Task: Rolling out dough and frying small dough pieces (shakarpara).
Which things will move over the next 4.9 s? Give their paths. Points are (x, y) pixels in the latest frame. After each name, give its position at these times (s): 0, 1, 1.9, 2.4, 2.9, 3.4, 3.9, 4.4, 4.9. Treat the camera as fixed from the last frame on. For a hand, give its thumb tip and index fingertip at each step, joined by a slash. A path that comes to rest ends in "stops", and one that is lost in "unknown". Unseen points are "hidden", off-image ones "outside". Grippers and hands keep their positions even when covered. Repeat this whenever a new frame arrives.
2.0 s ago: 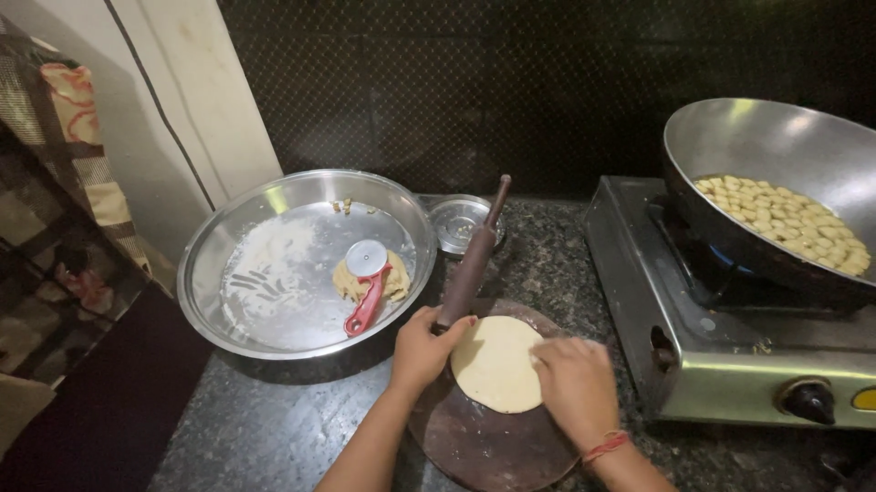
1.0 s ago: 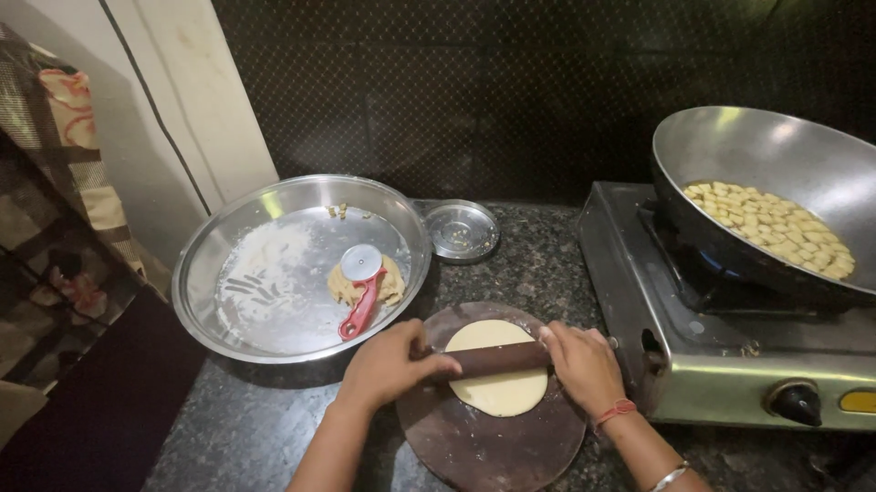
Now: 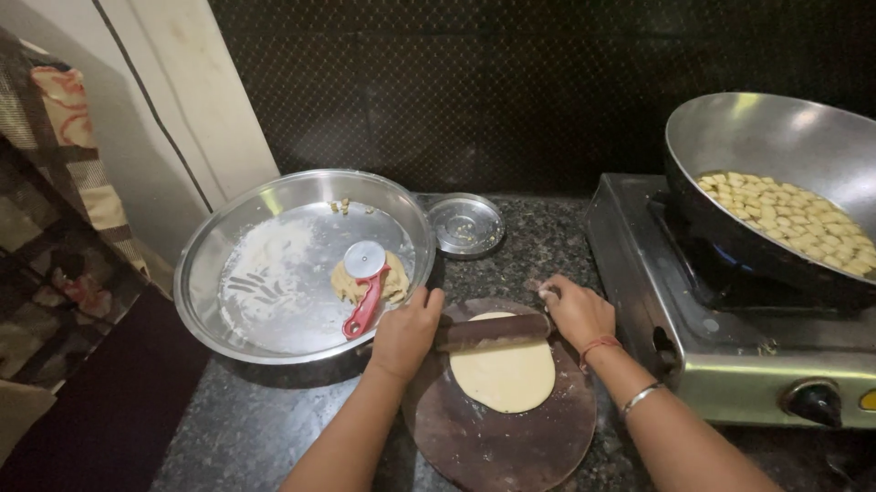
dark wooden rolling pin: (493, 331) (493, 378) (490, 336) (493, 368) (495, 381) (501, 408) (503, 423) (500, 419) (504, 428)
left hand: (427, 311)/(430, 305) (414, 358)/(410, 322) (432, 319)/(439, 297) (429, 357)/(424, 332) (431, 363)/(404, 397) (427, 380)/(402, 416) (426, 382)/(406, 418) (425, 375)/(405, 406) (432, 382)/(411, 411)
right hand: (545, 293)/(544, 289) (560, 343)/(549, 329) (537, 292)/(538, 273) (548, 325)/(551, 303) (506, 336)/(522, 306) (504, 324)/(501, 326) (537, 380)/(547, 371) (530, 367)/(541, 353) (499, 352)/(505, 343)

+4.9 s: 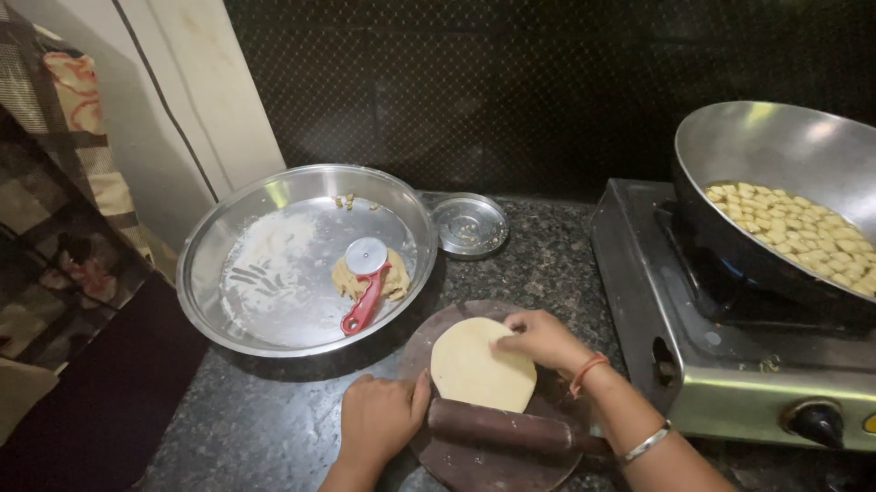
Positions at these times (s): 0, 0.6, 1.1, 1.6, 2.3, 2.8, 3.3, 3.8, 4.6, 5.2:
dark wooden rolling pin: (498, 426) (488, 407) (477, 348) (481, 335) (489, 377) (499, 404) (500, 429) (484, 391) (483, 321) (489, 348)
flat round dough sheet: (483, 369) (493, 367) (493, 367) (493, 367) (493, 367) (499, 377) (486, 355) (505, 374) stops
left hand: (428, 377)/(406, 406) (413, 373)/(395, 402) (392, 313)/(399, 270) (424, 309)/(439, 279) (444, 359)/(417, 328) (460, 392)/(420, 387) (452, 408)/(418, 404) (414, 356)/(397, 352) (418, 282)/(419, 260) (437, 320)/(422, 302)
right hand: (497, 351)/(503, 342) (539, 359)/(550, 377) (540, 294)/(544, 283) (534, 273)/(537, 263) (542, 329)/(550, 294) (528, 344)/(527, 316) (504, 322)/(503, 321) (546, 338)/(557, 330) (532, 252)/(541, 243) (543, 293)/(553, 282)

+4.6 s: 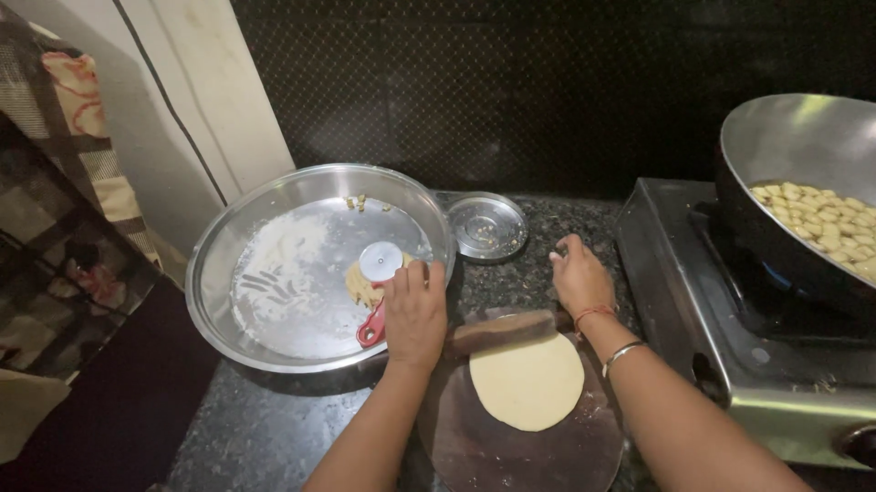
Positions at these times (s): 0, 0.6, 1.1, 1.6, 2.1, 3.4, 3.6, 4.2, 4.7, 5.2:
dark wooden rolling pin: (502, 331) (509, 360) (514, 391) (512, 417) (524, 439) (499, 336) (497, 329) (505, 384) (513, 415) (545, 486)
flat round dough sheet: (526, 377) (526, 377) (526, 377) (526, 377) (523, 395) (517, 376) (517, 376) (517, 376) (521, 392) (512, 376)
left hand: (434, 289)/(435, 267) (455, 332)/(438, 314) (462, 375)/(437, 350) (467, 418)/(426, 377) (472, 436)/(410, 402) (417, 305)/(426, 272) (431, 304)/(442, 273) (432, 368)/(436, 352) (438, 415)/(418, 425) (463, 441)/(430, 464)
right hand: (555, 255)/(564, 245) (566, 300)/(576, 287) (581, 332)/(586, 326) (581, 355)/(587, 350) (531, 379)/(530, 364) (550, 274)/(556, 264) (543, 266)/(551, 256) (558, 336)/(572, 318) (548, 355)/(564, 329) (540, 356)/(539, 356)

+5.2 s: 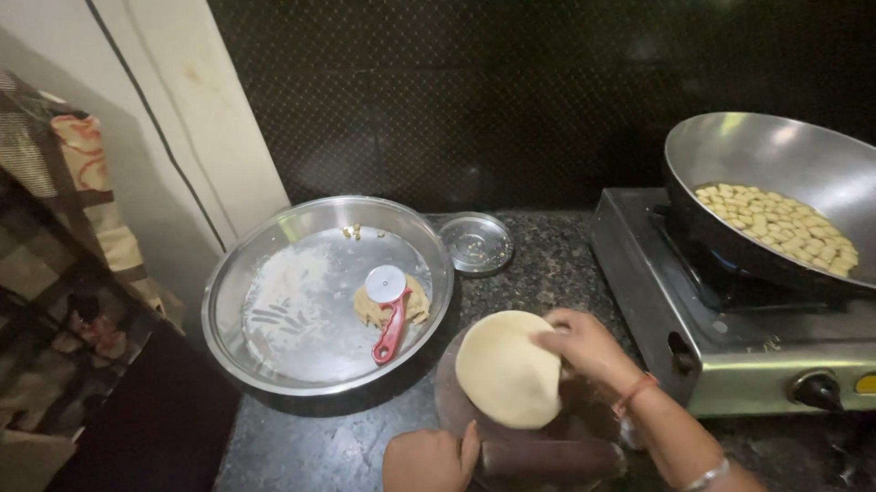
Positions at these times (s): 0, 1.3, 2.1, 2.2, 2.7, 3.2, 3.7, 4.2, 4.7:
dark wooden rolling pin: (550, 458) (512, 358) (527, 409) (529, 416) (542, 468) (534, 449) (521, 360) (527, 403) (533, 433)
flat round dough sheet: (509, 368) (518, 384) (518, 384) (518, 384) (521, 391) (538, 390) stops
left hand: (474, 429)/(446, 455) (452, 345)/(458, 313) (463, 389)/(458, 372) (464, 396)/(456, 384) (473, 420)/(442, 455) (466, 413)/(440, 444) (461, 327)/(468, 316) (462, 373)/(458, 364) (474, 413)/(455, 407)
right hand: (532, 345)/(532, 346) (559, 309)/(568, 299) (591, 378)/(597, 377) (595, 386)/(599, 384) (530, 371)/(539, 357) (597, 398)/(598, 391) (590, 306)/(592, 295) (591, 361)/(596, 354) (582, 375)/(595, 349)

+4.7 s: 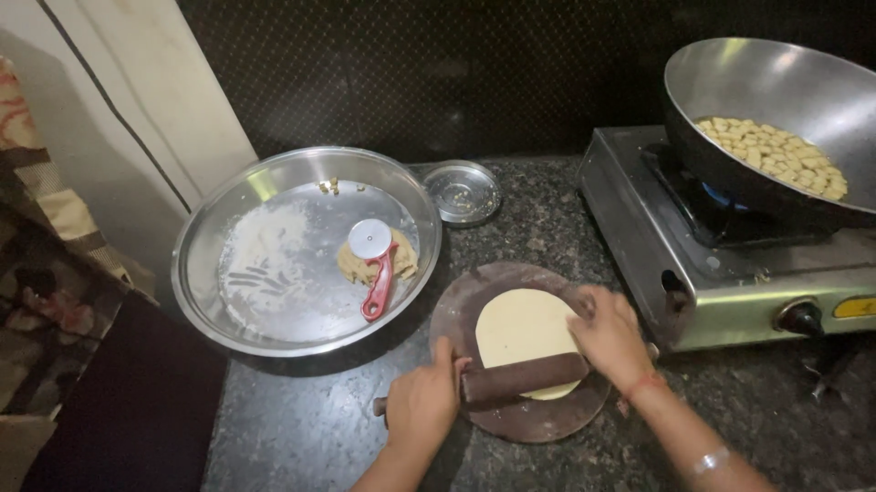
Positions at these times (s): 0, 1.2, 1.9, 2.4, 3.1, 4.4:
dark wooden rolling pin: (526, 377) (511, 334) (514, 342) (512, 325) (510, 325) (520, 345)
left hand: (467, 362)/(447, 357) (438, 305)/(442, 275) (454, 320)/(451, 292) (447, 284)/(443, 243) (443, 294)/(441, 265) (467, 325)/(456, 317)
right hand: (572, 320)/(586, 295) (576, 278)/(578, 271) (573, 282)/(576, 275) (571, 268)/(574, 256) (558, 272)/(570, 254) (570, 300)/(584, 295)

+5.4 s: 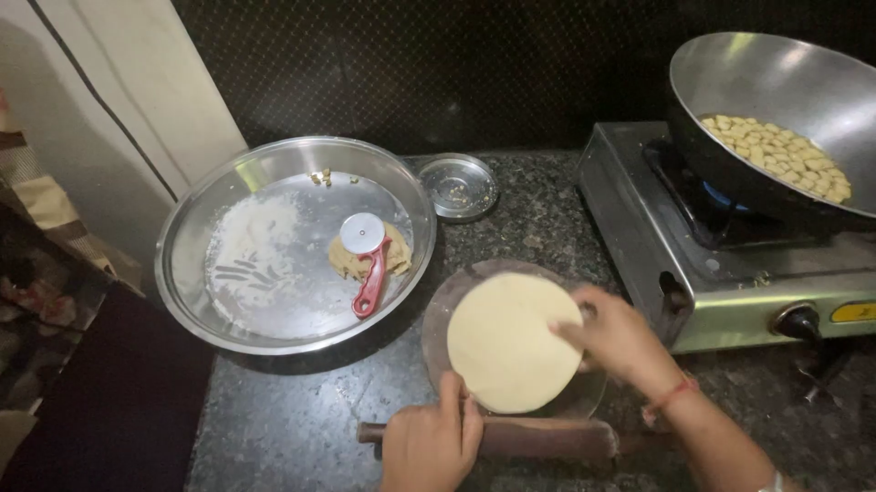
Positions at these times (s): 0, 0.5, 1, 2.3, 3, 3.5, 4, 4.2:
dark wooden rolling pin: (545, 439) (505, 337) (502, 317) (537, 393) (502, 292) (512, 331) (519, 361) (529, 392)
flat round dough sheet: (515, 342) (510, 343) (510, 343) (521, 329) (514, 322) (514, 322) (520, 337) (518, 335)
left hand: (473, 402)/(459, 390) (434, 302)/(425, 279) (440, 283)/(449, 253) (465, 358)/(436, 394) (449, 260)/(456, 236) (445, 317)/(453, 294) (457, 345)/(439, 348) (456, 362)/(441, 370)
right hand: (550, 325)/(561, 317) (562, 279)/(565, 277) (551, 256)/(558, 250) (571, 325)/(573, 319) (551, 230)/(560, 220) (567, 285)/(575, 276) (558, 310)/(572, 287) (535, 309)/(545, 292)

